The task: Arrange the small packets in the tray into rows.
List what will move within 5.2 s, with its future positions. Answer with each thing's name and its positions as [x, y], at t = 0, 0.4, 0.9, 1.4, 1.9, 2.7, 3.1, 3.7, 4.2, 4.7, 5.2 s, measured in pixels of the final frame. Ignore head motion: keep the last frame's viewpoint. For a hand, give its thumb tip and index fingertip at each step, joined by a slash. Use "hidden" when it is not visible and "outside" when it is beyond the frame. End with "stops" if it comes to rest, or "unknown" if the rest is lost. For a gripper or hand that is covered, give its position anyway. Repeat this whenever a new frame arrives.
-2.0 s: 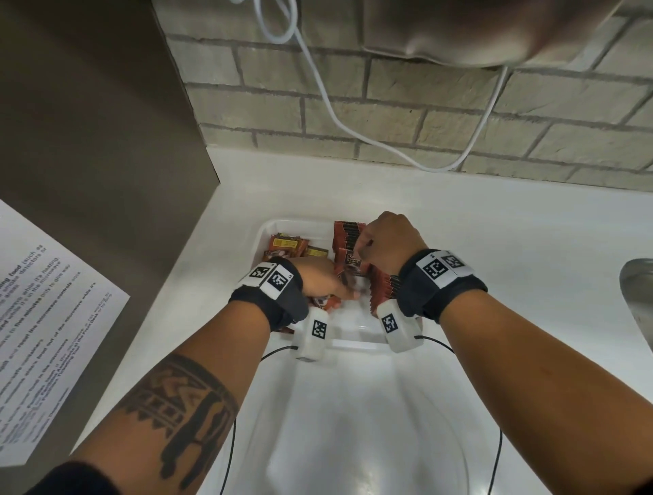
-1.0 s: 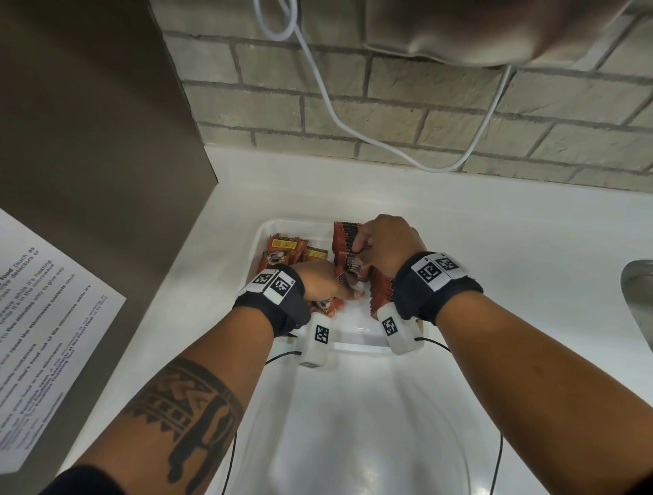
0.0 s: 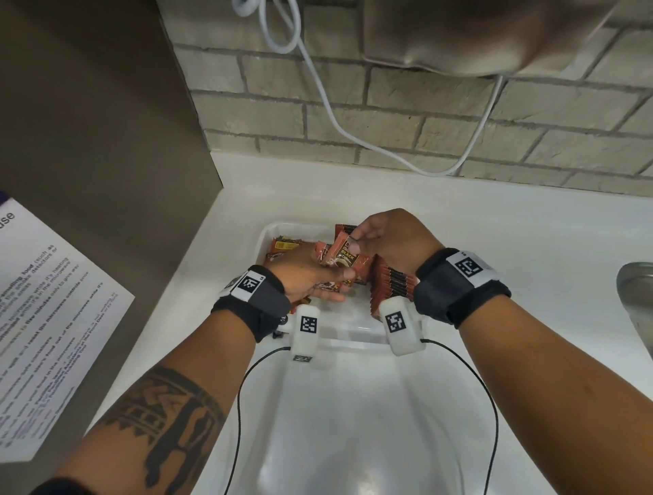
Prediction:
small bunch of orange packets: [329, 274] [309, 300] [331, 303] [329, 305] [332, 303] [302, 303] [325, 308] [328, 306] hidden hidden hidden
orange coffee packet: [341, 252] [353, 265] [352, 268] [351, 267] [353, 268] hidden hidden hidden hidden hidden hidden
orange coffee packet: hidden hidden hidden hidden hidden hidden hidden hidden [340, 263] [350, 264] [352, 269]
left hand: [356, 273]/[358, 264] [348, 293]/[330, 302] [359, 294]/[349, 297] [359, 295]/[348, 297] [359, 296]/[354, 297] [333, 303]/[321, 306] [358, 303]/[348, 299] [361, 300]/[349, 298] [350, 291]/[359, 279] [342, 288]/[324, 287] [355, 304]/[358, 289]
right hand: [350, 249]/[352, 243] [365, 252]/[355, 256] [360, 260]/[353, 267] [363, 259]/[353, 261] [361, 252]/[353, 254] [365, 249]/[361, 256] [358, 259]/[361, 258] [360, 261]/[352, 265] [347, 263]/[348, 257] [362, 250]/[357, 255] [362, 262]/[358, 266]

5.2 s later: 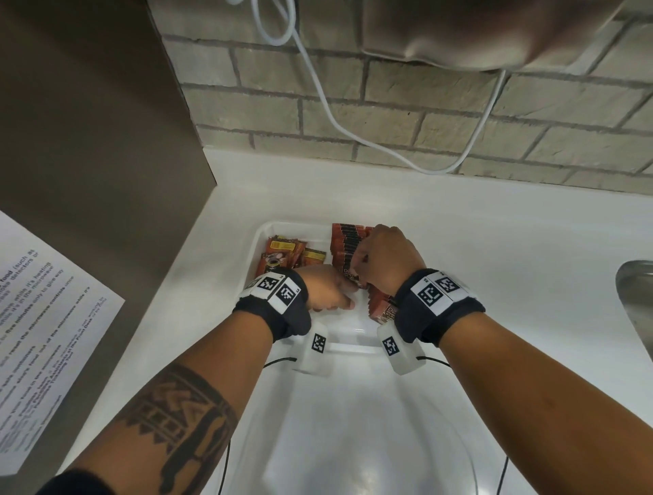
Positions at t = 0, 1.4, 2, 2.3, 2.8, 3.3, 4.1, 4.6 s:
bunch of orange and yellow packets: [282, 252] [282, 252] [265, 261] [262, 259] [268, 244] [295, 208] [335, 262] [311, 258]
left hand: [353, 306]/[356, 290] [314, 281]/[312, 288] [281, 290]/[262, 247] [269, 280]/[262, 246] [278, 293]/[256, 230] [261, 251]/[253, 220] [330, 237]/[328, 222] [314, 244]/[301, 225]
right hand: [359, 263]/[356, 267] [337, 297]/[329, 306] [274, 252]/[289, 245] [266, 252]/[278, 251] [283, 235]/[289, 233] [307, 200]/[313, 196] [321, 236]/[337, 245] [337, 253]/[341, 246]

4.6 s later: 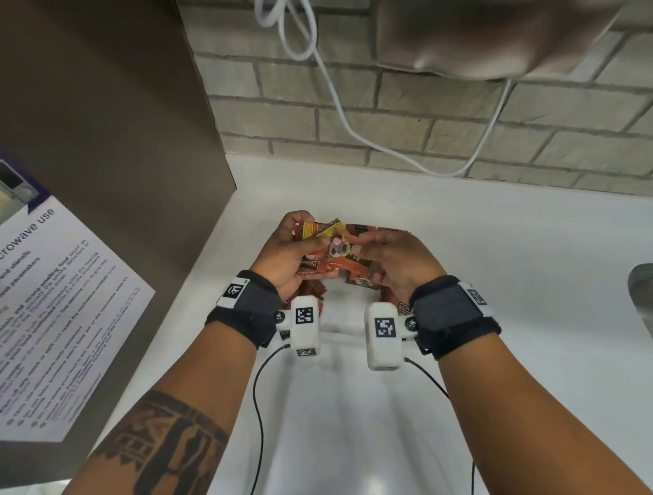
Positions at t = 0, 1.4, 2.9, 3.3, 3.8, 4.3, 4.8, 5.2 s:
left hand: [330, 240]/[318, 223] [321, 239]/[318, 231] [325, 242]/[323, 232] [341, 254]/[333, 235] [348, 267]/[340, 240] [337, 258]/[338, 227] [336, 262]/[334, 223] [339, 254]/[330, 221]
right hand: [351, 249]/[355, 243] [357, 243]/[347, 241] [363, 239]/[351, 233] [345, 234]/[348, 232] [331, 253]/[339, 243] [334, 240]/[339, 236] [341, 239]/[343, 223] [340, 290]/[329, 269]

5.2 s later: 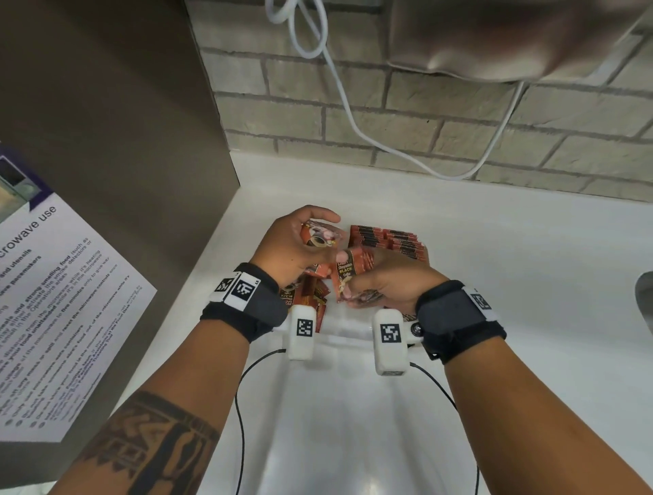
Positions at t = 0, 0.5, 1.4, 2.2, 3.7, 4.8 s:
bunch of orange and yellow packets: [329, 250] [331, 258] [349, 256] [356, 256] [335, 253] [337, 310]
left hand: [344, 257]/[336, 223] [352, 270]/[340, 219] [328, 255]/[321, 247] [353, 290]/[353, 221] [356, 268]/[359, 241] [363, 308]/[358, 305]
right hand: [344, 293]/[334, 272] [334, 252]/[339, 238] [349, 230]/[340, 243] [337, 263]/[330, 257] [347, 236]/[352, 226] [375, 270]/[368, 276]

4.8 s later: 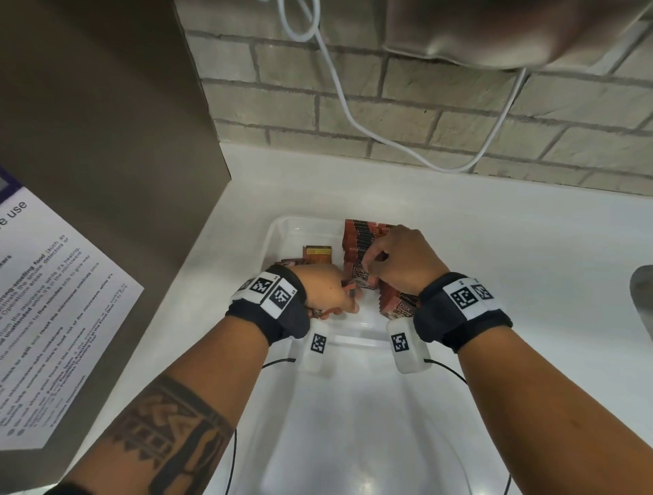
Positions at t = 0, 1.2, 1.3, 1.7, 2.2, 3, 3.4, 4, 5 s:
bunch of orange and yellow packets: [332, 307] [344, 302] [344, 291] [339, 272] [337, 267] [314, 255] [349, 299] [353, 299] [340, 269]
orange coffee packet: hidden hidden hidden [346, 261] [350, 263] [357, 260] [360, 274] [365, 275] hidden
left hand: [357, 305]/[352, 302] [362, 307]/[359, 301] [356, 305]/[353, 302] [361, 290]/[366, 270] [365, 291]/[362, 267] [322, 276]/[321, 261] [353, 312]/[341, 306] [361, 309]/[346, 307] [369, 282]/[371, 265]
right hand: [370, 266]/[363, 273] [382, 255]/[371, 256] [380, 253]/[373, 255] [360, 265]/[362, 258] [357, 255]/[362, 252] [381, 246]/[374, 254] [374, 267]/[369, 276] [377, 272]/[372, 274] [366, 248]/[368, 245]

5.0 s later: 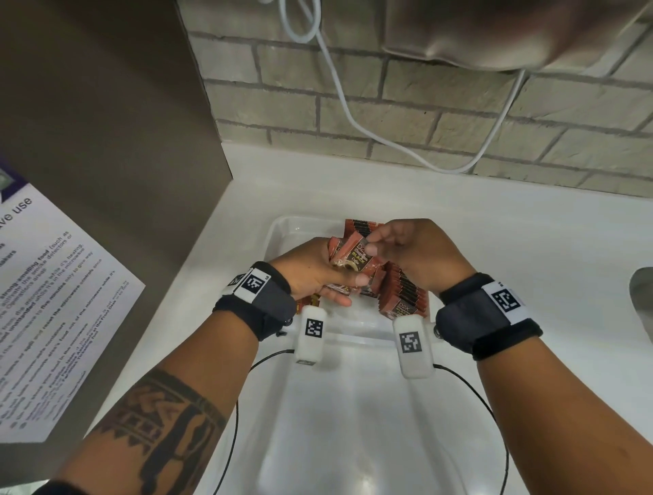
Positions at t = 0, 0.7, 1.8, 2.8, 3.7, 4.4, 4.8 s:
bunch of orange and yellow packets: [340, 267] [348, 298] [351, 291] [331, 258] [358, 298] [356, 296] [335, 274]
orange coffee packet: [352, 252] [364, 279] [367, 279] hidden hidden hidden hidden
orange coffee packet: hidden hidden hidden [364, 261] [365, 278] [369, 279] hidden
left hand: [368, 281]/[370, 264] [359, 308]/[348, 310] [355, 305]/[356, 305] [354, 281]/[348, 278] [368, 309]/[349, 312] [362, 307]/[353, 309] [368, 281]/[365, 275]
right hand: [366, 247]/[368, 244] [370, 267]/[361, 277] [377, 258]/[370, 261] [378, 244]/[373, 245] [372, 270]/[363, 272] [380, 261]/[373, 264] [365, 258]/[367, 256]

